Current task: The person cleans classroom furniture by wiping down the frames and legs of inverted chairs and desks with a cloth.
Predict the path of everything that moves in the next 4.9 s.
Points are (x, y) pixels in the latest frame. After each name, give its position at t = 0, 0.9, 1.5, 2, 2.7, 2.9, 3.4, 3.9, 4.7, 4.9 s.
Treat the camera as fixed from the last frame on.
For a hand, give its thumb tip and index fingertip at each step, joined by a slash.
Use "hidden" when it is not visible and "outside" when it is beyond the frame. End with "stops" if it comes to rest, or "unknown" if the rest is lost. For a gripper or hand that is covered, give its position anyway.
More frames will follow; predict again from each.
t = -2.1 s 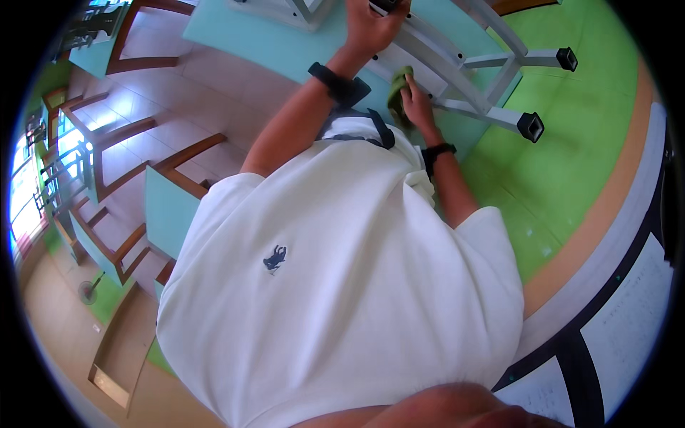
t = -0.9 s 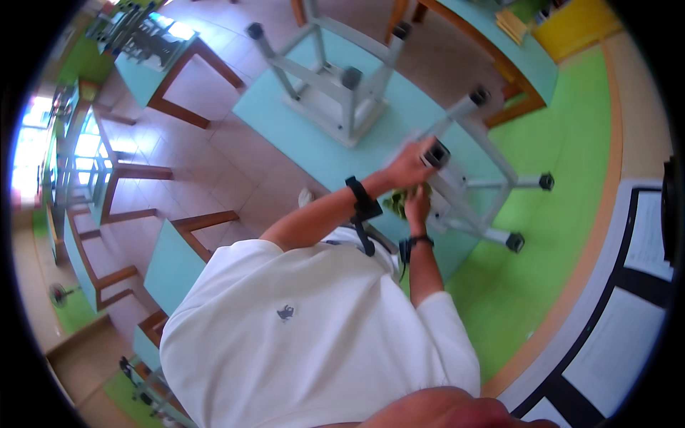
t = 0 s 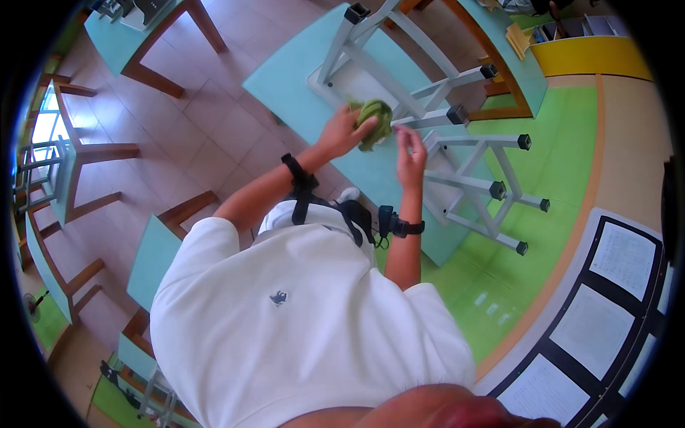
green cleaning cloth: (372, 122) (370, 60) (377, 92) (383, 96) (315, 67) (316, 64) (320, 83) (296, 75) (323, 52) (338, 57)
left hand: (375, 125)/(371, 114) (365, 79)/(363, 65) (362, 115)/(372, 97) (371, 119)/(379, 106) (325, 70)/(315, 58) (329, 69)/(314, 54) (333, 82)/(320, 69) (301, 77)/(293, 63) (325, 60)/(320, 42) (338, 63)/(340, 49)
right hand: (393, 135)/(393, 130) (425, 100)/(430, 108) (419, 96)/(417, 107) (417, 95)/(413, 105) (425, 106)/(424, 117) (427, 111)/(427, 121) (437, 119)/(439, 124) (442, 124)/(442, 128) (444, 129)/(444, 133) (444, 130)/(444, 135)

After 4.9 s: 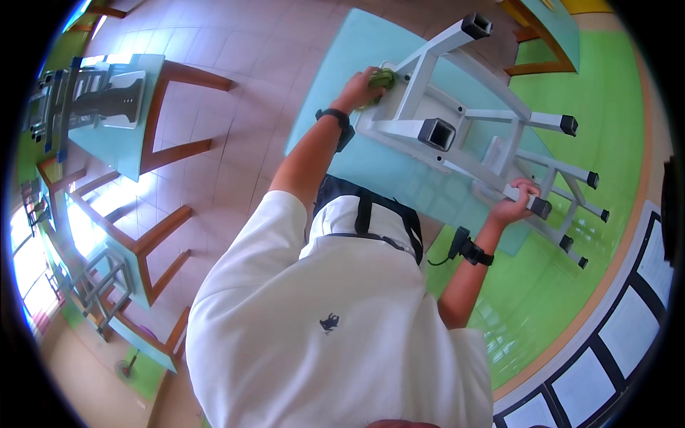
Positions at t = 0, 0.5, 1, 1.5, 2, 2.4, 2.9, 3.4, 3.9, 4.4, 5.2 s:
green cleaning cloth: (380, 81) (384, 73) (369, 103) (373, 106) (393, 68) (384, 75) (363, 117) (386, 152) (373, 143) (428, 166) (306, 194)
left hand: (383, 90)/(378, 70) (381, 73)/(380, 65) (375, 99)/(375, 91) (371, 112)/(370, 105) (386, 73)/(392, 67) (381, 84)/(381, 82) (359, 135)/(363, 115) (389, 161)/(387, 141) (377, 158)/(372, 134) (422, 178)/(424, 159) (306, 200)/(295, 194)
right hand: (523, 186)/(522, 190) (523, 190)/(522, 193) (522, 190)/(521, 193) (524, 187)/(522, 193) (524, 186)/(521, 192) (524, 185)/(521, 191) (520, 177)/(520, 184) (513, 171)/(516, 178) (509, 172)/(513, 179) (505, 163)/(508, 169) (343, 195)/(345, 168)

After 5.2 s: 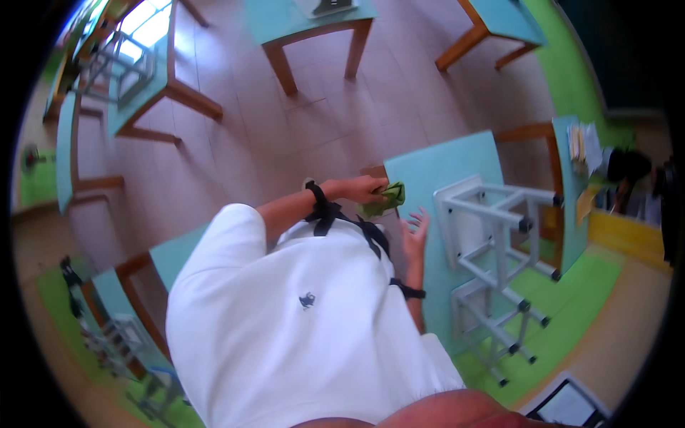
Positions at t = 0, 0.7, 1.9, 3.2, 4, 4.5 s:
green cleaning cloth: (386, 198) (314, 109) (275, 21) (270, 12) (279, 15) (271, 6)
left hand: (384, 202)/(378, 190) (316, 127)/(306, 109) (257, 21)/(255, 13) (250, 18)/(256, 18) (266, 18)/(272, 18) (262, 7)/(262, 9)
right hand: (402, 222)/(418, 209) (315, 109)/(316, 104) (296, 33)/(304, 36) (281, 13)/(283, 15) (271, 24)/(278, 18) (259, 14)/(259, 12)

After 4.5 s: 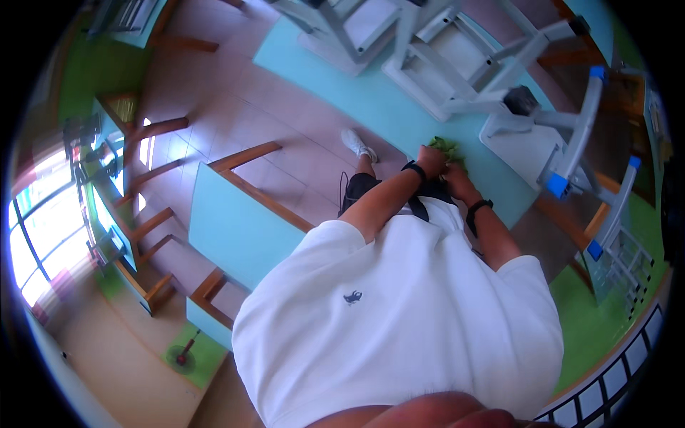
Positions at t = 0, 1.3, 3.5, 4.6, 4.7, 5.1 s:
green cleaning cloth: (446, 154) (358, 91) (284, 51) (297, 73) (289, 65) (304, 48)
left hand: (444, 169)/(439, 164) (365, 112)/(363, 90) (273, 35)/(292, 28) (279, 56)/(282, 57) (276, 46)/(278, 46) (304, 32)/(314, 32)
right hand: (442, 176)/(437, 169) (363, 128)/(364, 100) (291, 65)/(308, 52) (328, 63)/(345, 66) (304, 60)/(325, 62) (318, 64)/(338, 66)

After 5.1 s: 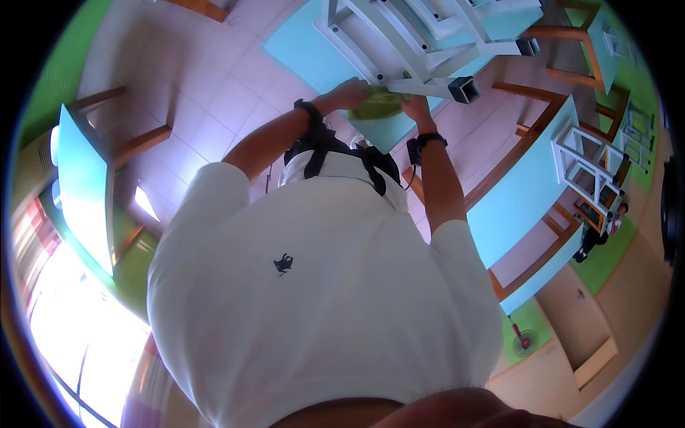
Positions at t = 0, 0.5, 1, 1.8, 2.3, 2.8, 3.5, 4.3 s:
green cleaning cloth: (378, 104) (366, 102) (388, 99) (374, 89) (379, 107) (386, 122) (342, 92) (367, 113)
left hand: (368, 97)/(365, 89) (347, 97)/(352, 84) (370, 119)/(383, 107) (351, 104)/(358, 88) (367, 117)/(367, 108) (386, 134)/(389, 125) (331, 86)/(339, 81) (353, 119)/(367, 116)
right hand: (396, 97)/(404, 79) (393, 114)/(397, 100) (403, 92)/(406, 85) (391, 99)/(392, 83) (395, 124)/(394, 113) (392, 122)/(396, 115) (338, 113)/(343, 100) (372, 139)/(382, 124)

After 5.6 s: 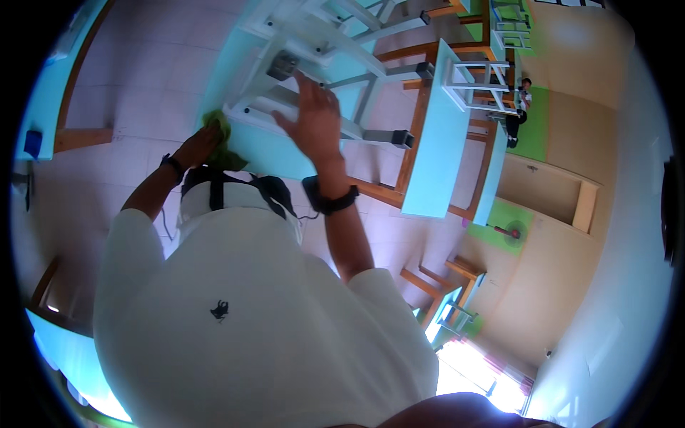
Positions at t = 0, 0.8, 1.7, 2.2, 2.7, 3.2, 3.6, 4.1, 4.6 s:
green cleaning cloth: (221, 141) (230, 120) (240, 87) (230, 83) (235, 102) (251, 92) (251, 89) (247, 89) (261, 77)
left hand: (206, 152)/(217, 136) (220, 123)/(224, 106) (243, 86)/(244, 86) (242, 106)/(235, 75) (240, 107)/(235, 88) (263, 99)/(252, 76) (261, 103)/(264, 80) (265, 103)/(266, 78) (277, 95)/(268, 57)
right hand: (278, 114)/(298, 76) (282, 107)/(304, 93) (280, 106)/(298, 94) (281, 108)/(298, 94) (280, 107)/(297, 90) (280, 103)/(302, 96) stops

